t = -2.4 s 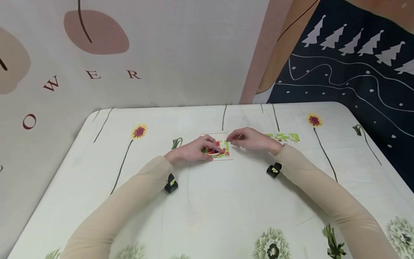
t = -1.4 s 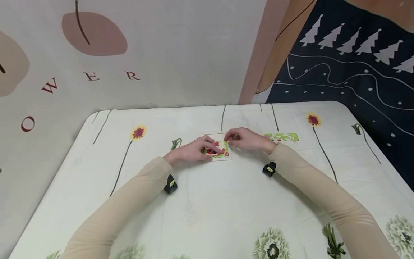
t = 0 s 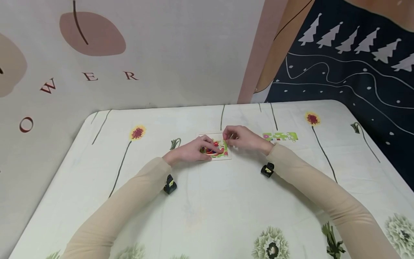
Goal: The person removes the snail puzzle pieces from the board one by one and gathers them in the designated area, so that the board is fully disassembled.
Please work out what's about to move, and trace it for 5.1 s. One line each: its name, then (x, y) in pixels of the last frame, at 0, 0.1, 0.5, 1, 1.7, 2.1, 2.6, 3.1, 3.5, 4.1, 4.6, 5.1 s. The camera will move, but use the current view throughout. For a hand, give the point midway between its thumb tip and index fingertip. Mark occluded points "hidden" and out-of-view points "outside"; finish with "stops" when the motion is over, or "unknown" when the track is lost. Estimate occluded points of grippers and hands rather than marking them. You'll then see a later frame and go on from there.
green and white puzzle piece with red spot: (223, 145) (222, 145) (225, 143) (234, 144) (258, 144) (271, 143) (283, 145) (291, 146) (294, 146) stops
right hand: (220, 141) (220, 140) (223, 138) (234, 138) (257, 139) (270, 138) (282, 141) (289, 141) (292, 141) stops

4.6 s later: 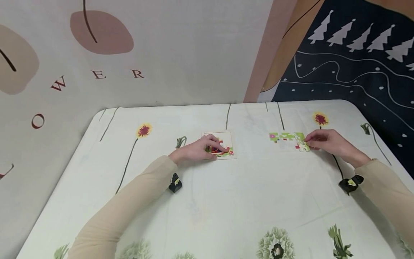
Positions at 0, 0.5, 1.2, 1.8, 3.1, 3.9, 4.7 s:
left hand: (216, 155) (216, 155) (216, 155) (215, 155) (205, 153) stops
right hand: (301, 142) (301, 143) (300, 142) (295, 137) (245, 131) (222, 136) (214, 140)

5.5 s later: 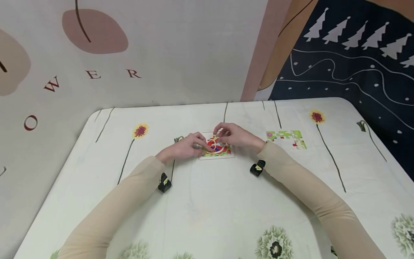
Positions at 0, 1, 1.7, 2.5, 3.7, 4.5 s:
red and yellow patterned puzzle piece: (217, 142) (223, 138) (238, 134) (263, 133) (287, 143) (289, 145)
right hand: (211, 138) (220, 132) (236, 130) (260, 129) (284, 137) (286, 140)

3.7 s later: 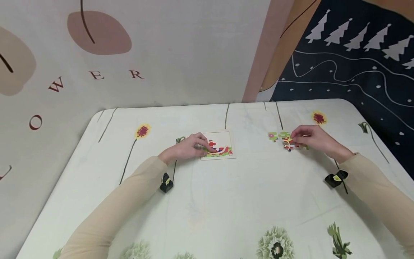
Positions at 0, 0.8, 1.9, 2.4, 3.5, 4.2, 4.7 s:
right hand: (285, 138) (287, 141) (286, 144) (285, 144) (286, 143) (278, 139) (255, 138)

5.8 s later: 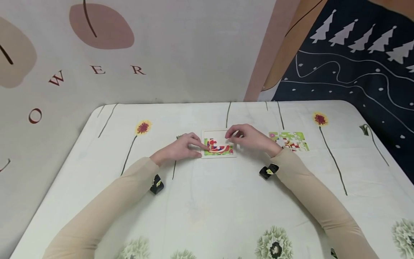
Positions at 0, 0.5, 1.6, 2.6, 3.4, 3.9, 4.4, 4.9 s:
green-edged puzzle piece with red patch: (210, 142) (210, 142) (211, 143) (224, 142) (244, 139) (259, 136) (269, 135) (277, 140)
right hand: (223, 139) (211, 140) (208, 141) (221, 139) (242, 135) (256, 132) (266, 130) (274, 136)

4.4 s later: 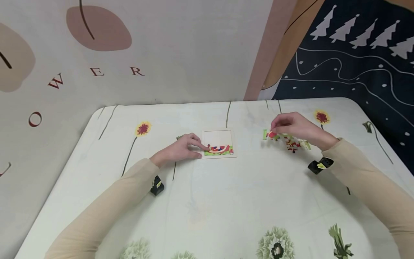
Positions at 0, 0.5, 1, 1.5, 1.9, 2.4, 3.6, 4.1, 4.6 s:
green-edged puzzle piece with red patch: (269, 135) (278, 140) (279, 145) stops
left hand: (198, 154) (198, 154) (199, 154) (199, 153) (199, 153) (201, 153) (212, 149) stops
right hand: (267, 130) (275, 136) (275, 141) (275, 142) (275, 142) (272, 139) (228, 144) stops

